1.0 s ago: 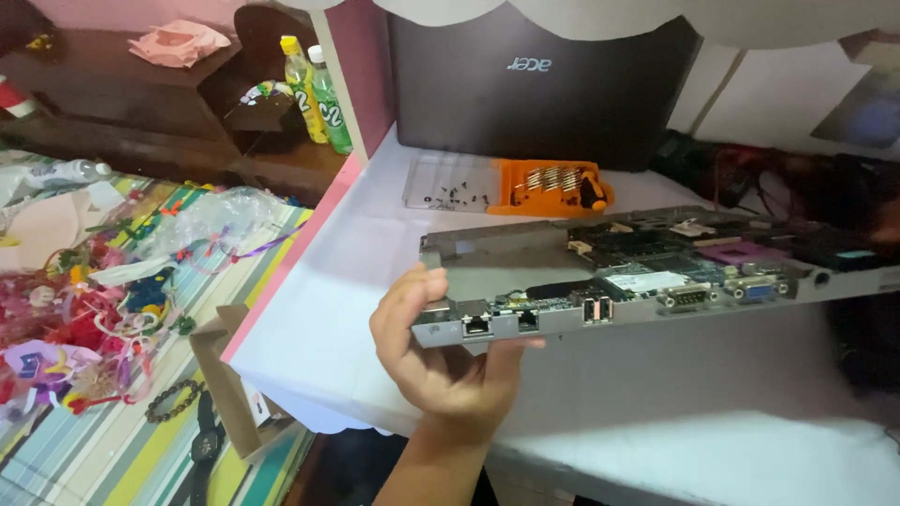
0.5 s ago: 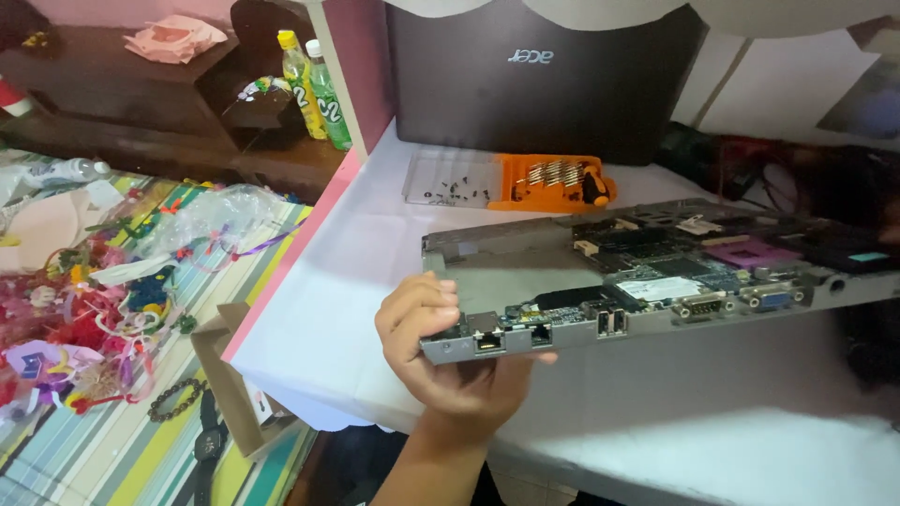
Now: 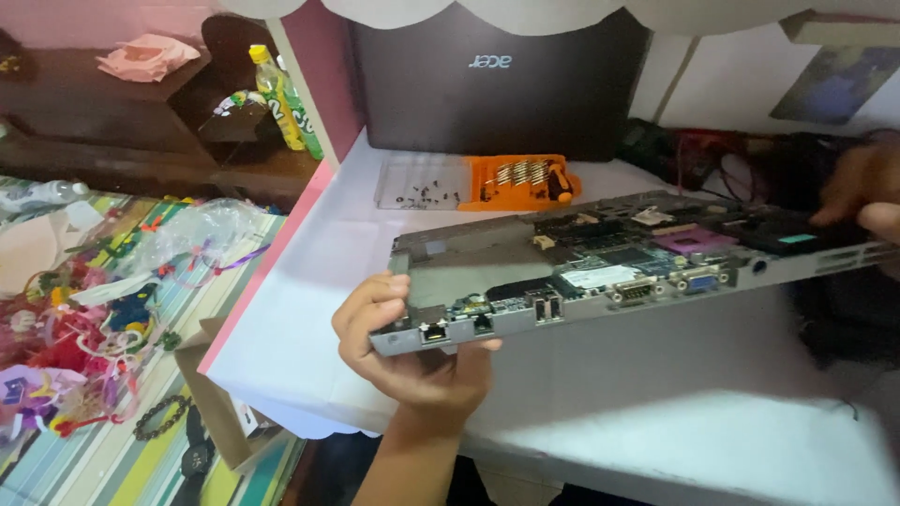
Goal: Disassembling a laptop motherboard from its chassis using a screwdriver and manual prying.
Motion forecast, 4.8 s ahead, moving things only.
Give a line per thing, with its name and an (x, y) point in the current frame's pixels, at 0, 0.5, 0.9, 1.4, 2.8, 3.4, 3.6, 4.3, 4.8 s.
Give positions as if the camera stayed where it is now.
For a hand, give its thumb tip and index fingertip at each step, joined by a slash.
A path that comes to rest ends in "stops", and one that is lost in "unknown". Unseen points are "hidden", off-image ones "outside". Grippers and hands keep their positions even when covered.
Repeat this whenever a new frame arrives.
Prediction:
gray laptop chassis with motherboard: (626, 267) (615, 265) (610, 263) (628, 272) (617, 296) (605, 300) (601, 291) (608, 280) (602, 272)
blue-handled screwdriver: hidden outside outside (734, 243) (635, 192) (617, 207) (670, 231) (757, 234) (579, 314)
left hand: (494, 337)/(397, 307) (474, 334)/(383, 292) (467, 330)/(374, 284) (470, 326)/(379, 281) (581, 401)/(462, 359) (584, 401)/(469, 359) (574, 399)/(463, 346) (558, 394)/(456, 351) (568, 393)/(464, 348)
right hand: (842, 211)/(814, 215) (852, 220)/(868, 216) (842, 205)/(834, 222) (719, 268)/(748, 224) (640, 201)/(616, 215) (662, 253)/(701, 280) (675, 274)/(739, 301) (728, 226)/(694, 243) (569, 340)/(523, 334)

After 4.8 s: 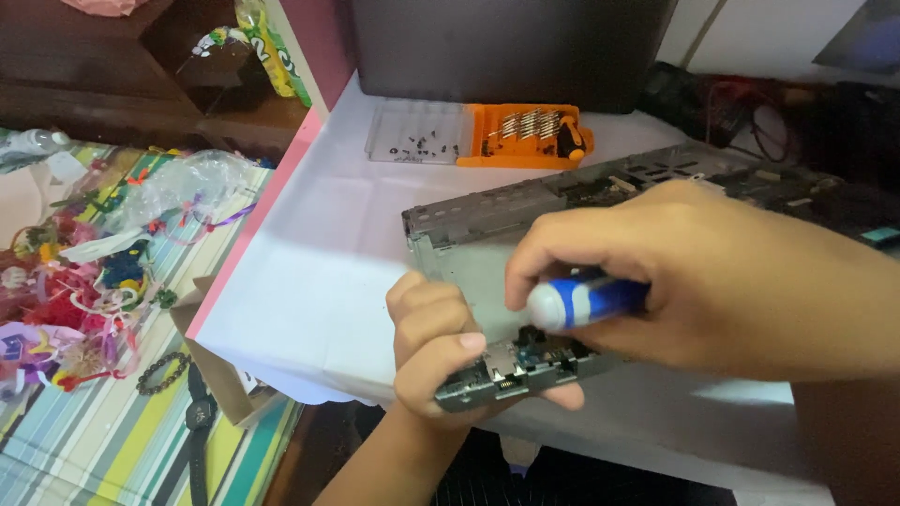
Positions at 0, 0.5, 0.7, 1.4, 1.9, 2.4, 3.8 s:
gray laptop chassis with motherboard: (633, 256) (621, 260) (621, 259) (618, 258) (610, 257) (606, 261) (629, 255)
blue-handled screwdriver: (598, 299) (615, 299) (603, 302) (580, 312) (579, 309) (582, 329) (692, 221)
left hand: (583, 394)/(463, 342) (576, 386)/(458, 335) (575, 383)/(457, 331) (576, 379)/(453, 328) (540, 410)/(444, 320) (527, 411)/(439, 324) (497, 367)/(426, 291)
right hand: (585, 328)/(532, 322) (583, 336)/(558, 319) (558, 359)/(557, 344) (581, 339)/(584, 359) (587, 338)/(572, 342) (563, 376)/(573, 369) (620, 311)/(591, 282)

